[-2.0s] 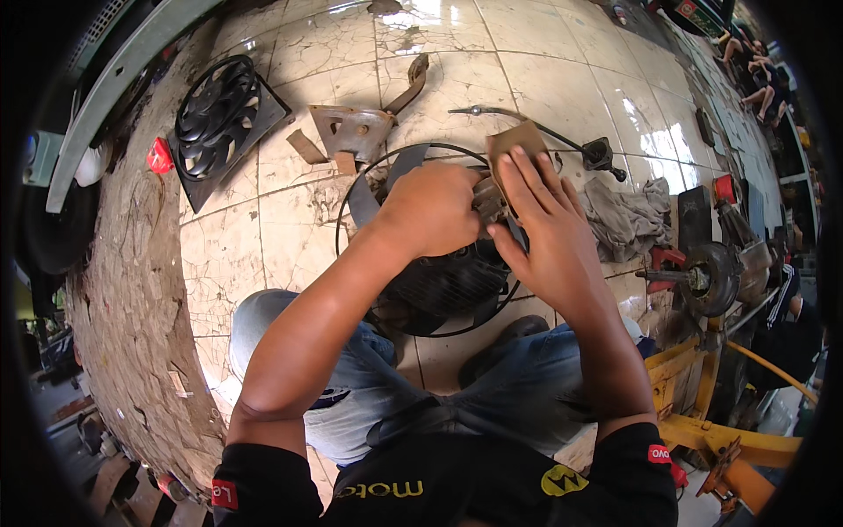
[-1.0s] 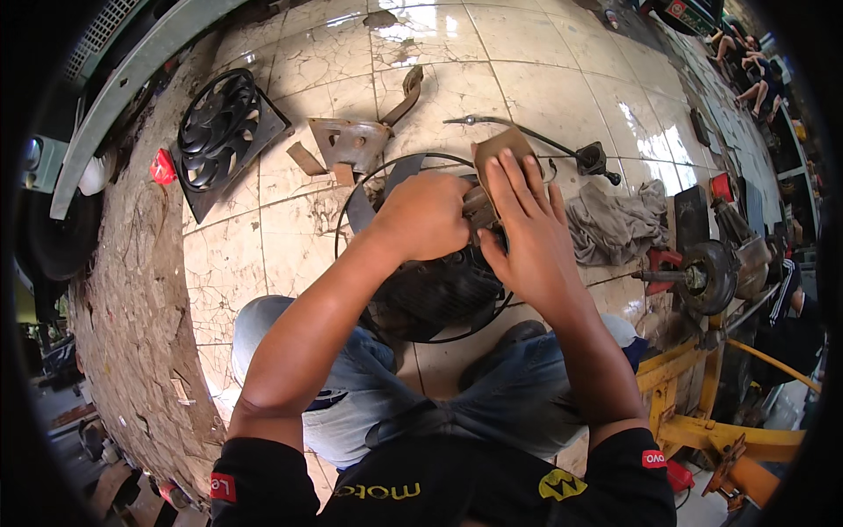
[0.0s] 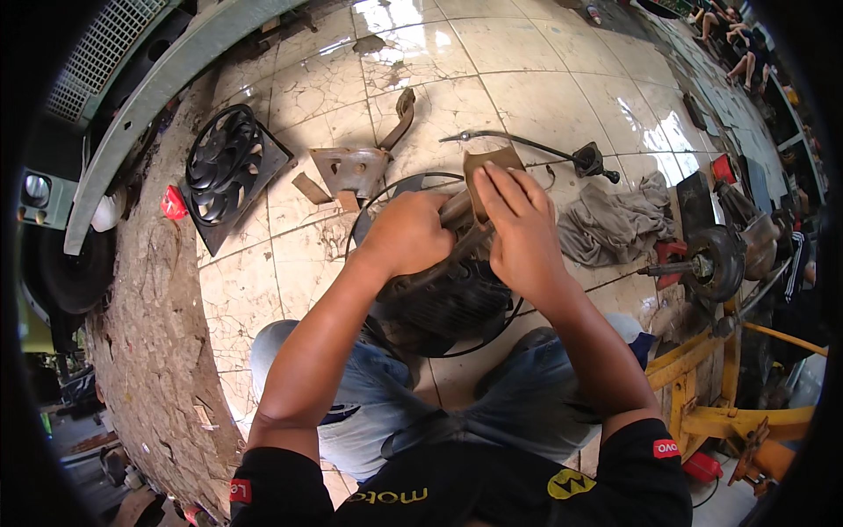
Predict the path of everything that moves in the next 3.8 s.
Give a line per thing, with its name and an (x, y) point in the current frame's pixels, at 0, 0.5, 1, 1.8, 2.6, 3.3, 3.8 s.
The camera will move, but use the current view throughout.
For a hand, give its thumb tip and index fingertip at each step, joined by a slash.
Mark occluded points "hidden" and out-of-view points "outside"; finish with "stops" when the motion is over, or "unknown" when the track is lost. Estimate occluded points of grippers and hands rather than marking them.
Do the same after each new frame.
brown sandpaper sheet: (487, 166) (496, 164) (492, 179) (489, 166) (495, 169) (499, 174) (512, 166)
left hand: (445, 232)/(445, 220) (454, 240)/(456, 229) (461, 242)/(456, 231) (460, 238)/(447, 233) (453, 239)/(453, 230) (461, 246)/(466, 212) (433, 263)/(443, 216)
right hand: (506, 228)/(482, 174) (502, 228)/(482, 174) (499, 245)/(478, 192) (500, 230)/(476, 178) (501, 232)/(483, 178) (501, 230)/(491, 181) (504, 227)/(491, 178)

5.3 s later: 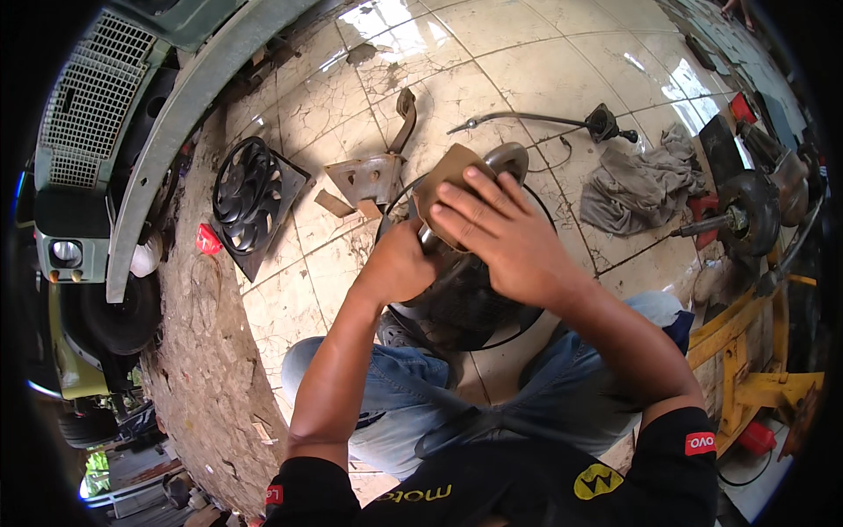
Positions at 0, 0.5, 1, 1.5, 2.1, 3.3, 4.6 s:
brown sandpaper sheet: (445, 184) (450, 169) (489, 143) (471, 143) (482, 152) (448, 175) (458, 191)
round metal clutch pressure plate: (461, 211) (452, 224) (464, 210) (457, 216) (464, 214) (453, 236) (473, 232)
left hand: (436, 258)/(439, 221) (434, 260)/(440, 218) (444, 251)/(440, 222) (437, 256)/(440, 213) (437, 256)/(438, 222) (449, 259)/(451, 229) (462, 258)/(457, 242)
right hand: (491, 228)/(453, 188) (496, 225)/(453, 186) (503, 213)/(463, 167) (501, 209)/(464, 166) (507, 202)/(469, 160) (487, 233)/(443, 195) (484, 226)/(458, 175)

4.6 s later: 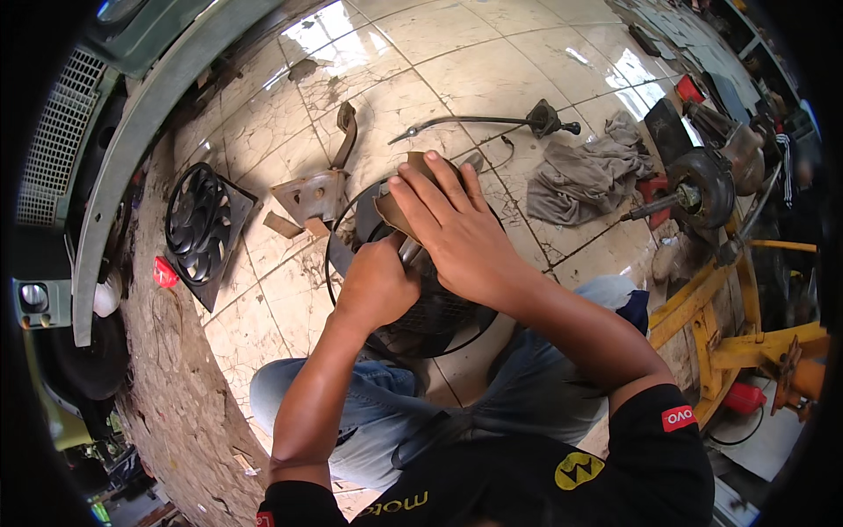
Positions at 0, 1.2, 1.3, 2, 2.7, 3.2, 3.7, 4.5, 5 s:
brown sandpaper sheet: (399, 200) (399, 203) (398, 210) (423, 171) (403, 213) (407, 212) (399, 224) (417, 187) (402, 212)
round metal clutch pressure plate: (419, 240) (419, 244) (417, 244) (418, 230) (422, 236) (436, 242) (432, 247) (417, 239) (418, 235)
left hand: (410, 266)/(405, 250) (407, 270)/(408, 249) (409, 270)/(409, 247) (401, 265)/(400, 211) (412, 269)/(415, 240) (425, 274)/(417, 259) (423, 278)/(417, 270) (409, 270)/(409, 227) (409, 265)/(411, 235)
right hand: (429, 232)/(398, 185) (432, 233)/(408, 174) (431, 228)/(407, 169) (465, 225)/(423, 181) (446, 226)/(398, 181) (449, 238)/(410, 193) (433, 229)/(391, 183) (462, 239)/(409, 200) (427, 215)/(398, 172)

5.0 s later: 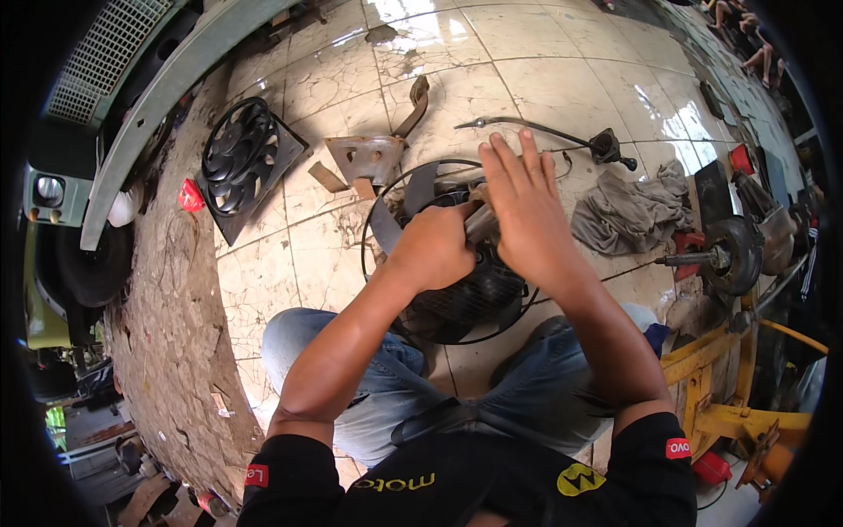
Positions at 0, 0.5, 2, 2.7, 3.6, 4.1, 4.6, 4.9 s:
brown sandpaper sheet: (479, 195) (482, 179) (526, 169) (511, 149) (506, 148) (484, 160) (499, 192) (536, 188)
round metal clutch pressure plate: (482, 221) (482, 222) (499, 209) (477, 213) (464, 218) (458, 231) (482, 216) (494, 206)
left hand: (467, 248)/(473, 219) (460, 250)/(469, 215) (462, 247)/(473, 210) (452, 241)/(463, 205) (444, 259)/(452, 216) (442, 271)/(451, 210) (459, 287)/(483, 212) (463, 290)/(471, 226)
right hand: (502, 205)/(486, 157) (503, 198)/(492, 148) (578, 200)/(539, 132) (518, 204)/(511, 147) (508, 216)/(491, 162) (503, 226)/(472, 173) (483, 251)/(523, 167) (489, 221)/(510, 173)

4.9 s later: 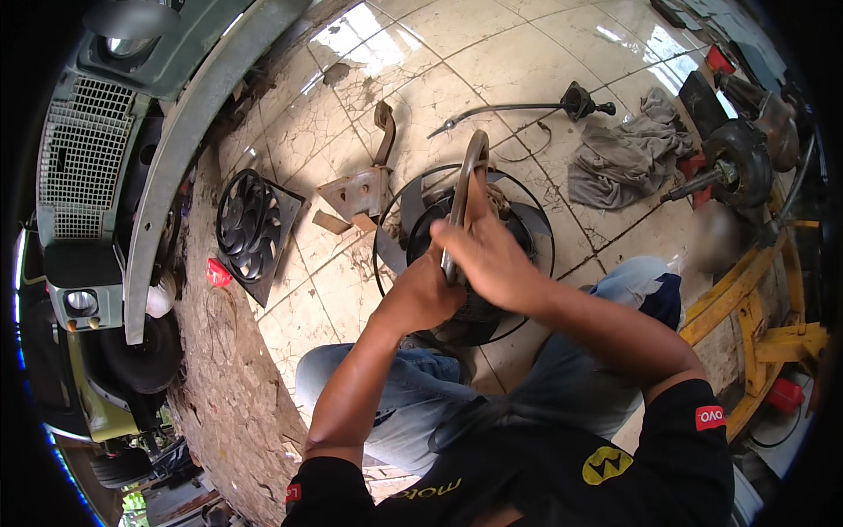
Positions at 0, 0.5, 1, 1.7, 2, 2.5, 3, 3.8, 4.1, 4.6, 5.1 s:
brown sandpaper sheet: (479, 178) (455, 203) (440, 163) (476, 138) (486, 136) (483, 138) (415, 195) (457, 139) (459, 135) (430, 156) (428, 164)
round metal clutch pressure plate: (464, 204) (453, 193) (441, 215) (440, 233) (449, 228) (446, 227) (459, 200) (430, 224) (434, 226) (435, 230) (430, 231)
left hand: (457, 293)/(450, 230) (456, 287)/(455, 221) (440, 297)/(436, 241) (429, 282)/(434, 217) (428, 280)/(434, 216) (424, 287)/(426, 232) (419, 293)/(423, 248) (429, 279)/(423, 245) (428, 273)/(428, 240) (436, 272)/(430, 223) (427, 275)/(424, 243)
right hand: (437, 227)/(455, 171) (421, 275)/(449, 200) (417, 225)/(445, 158) (440, 190)/(454, 147) (459, 179)/(474, 142) (464, 183)/(475, 136) (420, 299)/(402, 234) (434, 216)/(444, 158) (438, 210)/(437, 161) (443, 229)/(429, 180) (430, 245)/(426, 191)

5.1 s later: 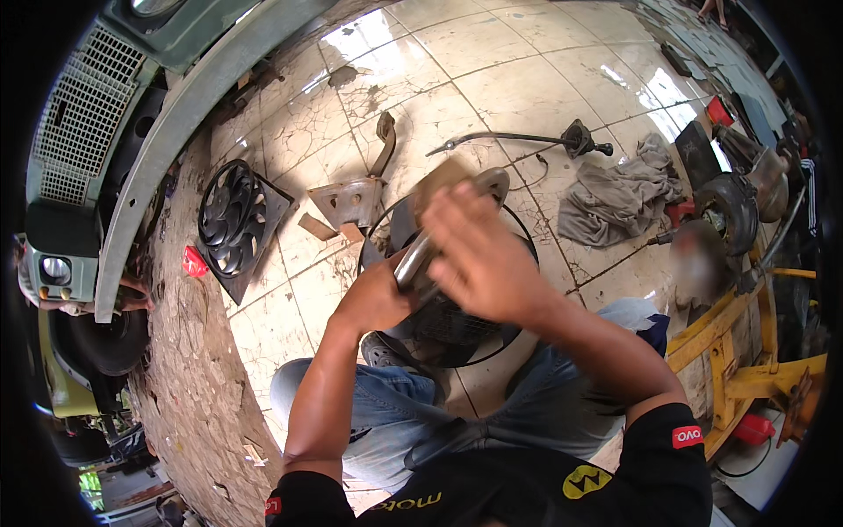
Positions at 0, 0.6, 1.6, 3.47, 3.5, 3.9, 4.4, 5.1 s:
brown sandpaper sheet: (441, 184) (477, 165) (471, 161) (404, 241) (406, 236) (475, 168) (425, 201) (485, 172)
round metal clutch pressure plate: (428, 250) (436, 246) (432, 240) (453, 225) (457, 222) (446, 246) (430, 249) (448, 242)
left hand: (421, 294)/(420, 261) (424, 293)/(423, 262) (416, 294)/(415, 265) (419, 305)/(422, 277) (417, 306)/(421, 278) (421, 294)/(415, 273) (417, 291)/(413, 273) (412, 293)/(406, 274)
right hand: (434, 265)/(434, 211) (450, 244)/(463, 187) (447, 227)/(453, 183) (431, 290)/(421, 243) (430, 297)/(416, 252) (462, 226)/(461, 181) (445, 263)/(436, 216) (510, 221)/(486, 164)

